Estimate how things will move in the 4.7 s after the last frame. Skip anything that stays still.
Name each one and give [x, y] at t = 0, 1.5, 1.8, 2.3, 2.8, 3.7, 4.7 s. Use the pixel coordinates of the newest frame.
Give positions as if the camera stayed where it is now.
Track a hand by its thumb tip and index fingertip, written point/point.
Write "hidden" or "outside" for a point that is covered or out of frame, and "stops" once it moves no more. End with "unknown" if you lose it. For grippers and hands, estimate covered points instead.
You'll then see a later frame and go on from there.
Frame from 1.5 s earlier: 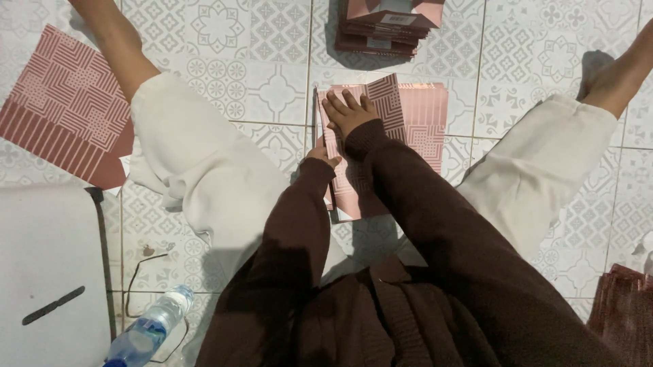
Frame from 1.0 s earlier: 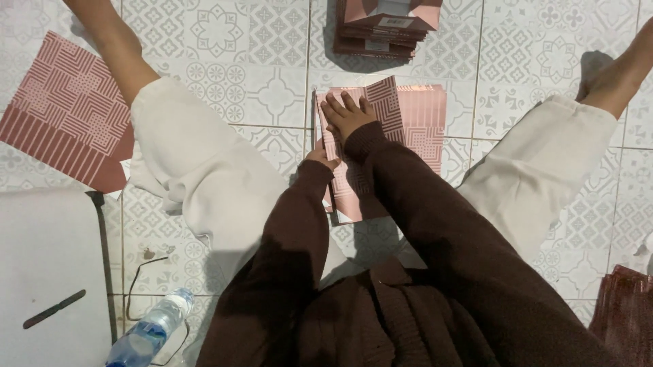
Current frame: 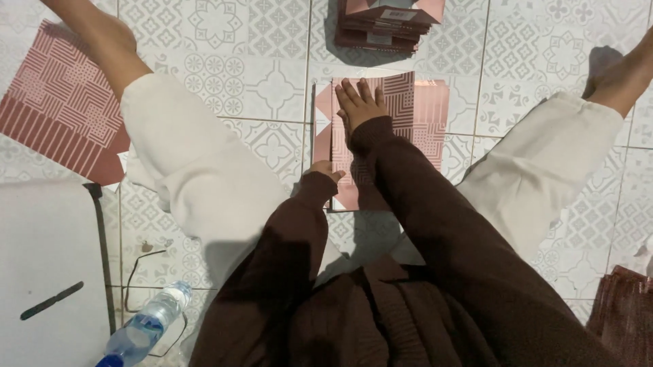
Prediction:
left hand: [345, 173]/[334, 170] [344, 186]/[342, 151] [346, 167]/[343, 143] [343, 128]/[345, 89] [342, 122]/[345, 88] [346, 126]/[345, 90] [361, 132]/[345, 105]
right hand: [337, 111]/[336, 87] [345, 105]/[336, 82] [346, 108]/[347, 73] [343, 117]/[361, 57] [335, 155]/[345, 126] [329, 240]/[333, 196] [336, 240]/[324, 217]

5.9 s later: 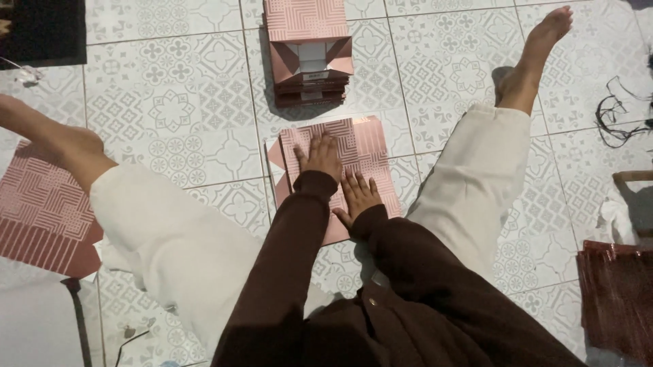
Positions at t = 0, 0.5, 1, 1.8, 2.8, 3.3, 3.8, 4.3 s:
pink patterned paper bag: [326, 181] [328, 183] [334, 183] [327, 179] [328, 187] [325, 174] [320, 168] [323, 174]
left hand: [338, 160]/[334, 137] [350, 151]/[344, 132] [352, 141]/[344, 125] [301, 208]/[299, 215] [383, 227]/[361, 197] [326, 221]/[351, 185] [336, 213]/[342, 204] [315, 210]/[328, 188]
right hand: [332, 211]/[342, 177] [336, 204]/[345, 174] [334, 233]/[353, 199] [360, 200]/[363, 203] [371, 207]/[385, 188] [364, 214]/[381, 208] [354, 194]/[361, 187] [354, 187]/[365, 185]

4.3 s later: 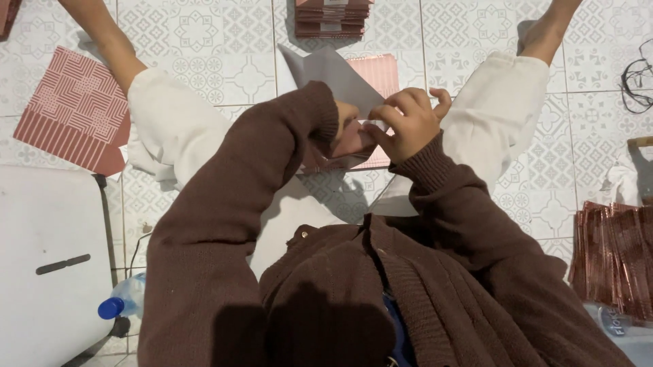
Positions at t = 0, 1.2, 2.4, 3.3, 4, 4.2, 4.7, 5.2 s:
pink patterned paper bag: [337, 104] [326, 109] [312, 106] [310, 105] [306, 106] [307, 103] [311, 107] [333, 123]
left hand: [326, 140]/[342, 123] [336, 145]/[332, 132] [344, 144]/[338, 139] [350, 147]/[338, 144] [345, 148]/[344, 134] [350, 150]/[349, 130] [353, 119]/[345, 94] [353, 105]/[353, 89]
right hand: [365, 118]/[375, 114] [350, 150]/[350, 141] [341, 149]/[346, 146] [345, 146]/[353, 135] [355, 143]/[362, 119] [361, 129]/[365, 116] [360, 124]/[365, 114] [372, 112]/[370, 101]

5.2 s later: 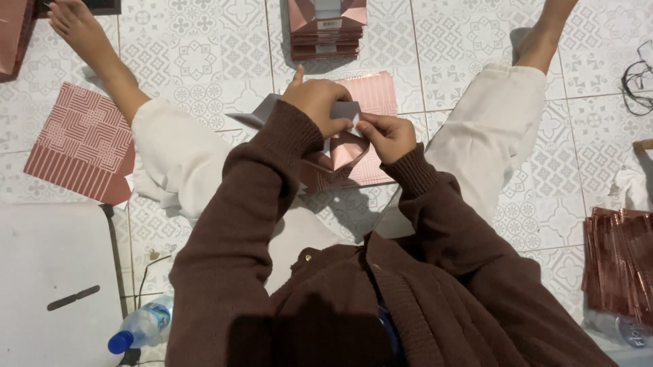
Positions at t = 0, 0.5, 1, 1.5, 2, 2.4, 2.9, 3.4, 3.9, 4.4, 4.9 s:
pink patterned paper bag: [324, 141] [327, 138] [328, 139] [329, 140] [328, 139] [325, 122] [319, 126] [328, 114] [336, 146] [335, 150] [332, 149]
left hand: [343, 122]/[342, 107] [344, 107]/[344, 104] [347, 104]/[348, 102] [345, 111]/[347, 105] [347, 108]/[347, 98] [334, 153]/[331, 132] [356, 176]/[350, 150] [338, 154]/[344, 149] [336, 159]/[344, 152] [337, 158]/[336, 154] [332, 157]/[333, 154]
right hand: [363, 128]/[360, 117] [353, 128]/[359, 121] [353, 129]/[357, 118] [356, 125]/[359, 119] [359, 129]/[359, 114] [367, 118]/[374, 106] [372, 120]/[377, 106] [354, 168]/[357, 132] [354, 168]/[355, 142] [351, 159]/[354, 144] [349, 156]/[351, 147]

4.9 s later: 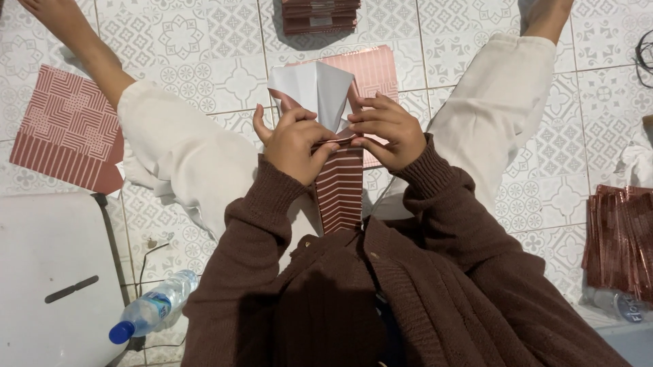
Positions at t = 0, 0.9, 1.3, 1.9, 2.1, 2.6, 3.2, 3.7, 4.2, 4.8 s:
pink patterned paper bag: [331, 133] [332, 131] [338, 133] [330, 108] [322, 90] [339, 130] [340, 130] [343, 127] [341, 123] [336, 118]
left hand: [332, 141]/[332, 138] [334, 138]/[334, 140] [334, 137]/[329, 140] [341, 127]/[338, 131] [346, 135]/[352, 139] [350, 118]/[334, 80] [347, 102]/[347, 101] [361, 82]/[356, 87] [346, 77]/[349, 77] [333, 134]/[334, 122]
right hand: [349, 139]/[351, 129] [348, 139]/[350, 134] [347, 141]/[352, 137] [366, 120]/[366, 120] [371, 116]/[385, 75] [370, 120]/[371, 115] [365, 117]/[367, 112] [372, 107]/[371, 99] [380, 105]/[376, 107] [381, 114]/[387, 107]

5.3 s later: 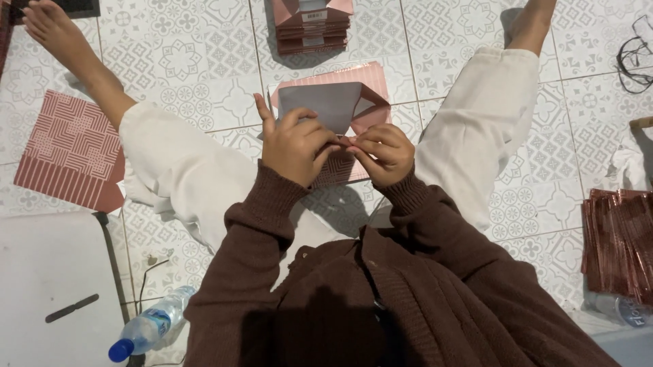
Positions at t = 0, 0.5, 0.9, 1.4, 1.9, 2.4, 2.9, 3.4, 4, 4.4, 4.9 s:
pink patterned paper bag: [331, 124] [330, 121] [328, 119] [322, 118] [316, 127] [319, 118] [320, 123] [316, 124] [322, 145] [326, 128] [329, 117]
left hand: [336, 142]/[332, 138] [344, 142]/[342, 137] [345, 136]/[341, 138] [352, 142]/[339, 141] [341, 137]/[335, 139] [345, 136]/[337, 140] [352, 142]/[344, 147] [361, 145]/[348, 144] [275, 157]/[290, 122] [320, 164]/[316, 146] [347, 154]/[352, 155]
right hand: [349, 146]/[351, 141] [348, 149]/[350, 143] [349, 147]/[350, 146] [357, 155]/[359, 147] [358, 153]/[358, 146] [358, 145]/[359, 139] [354, 152]/[356, 148] [362, 154]/[364, 147] [373, 133]/[374, 132] [369, 192]/[353, 142] [368, 157]/[373, 151]

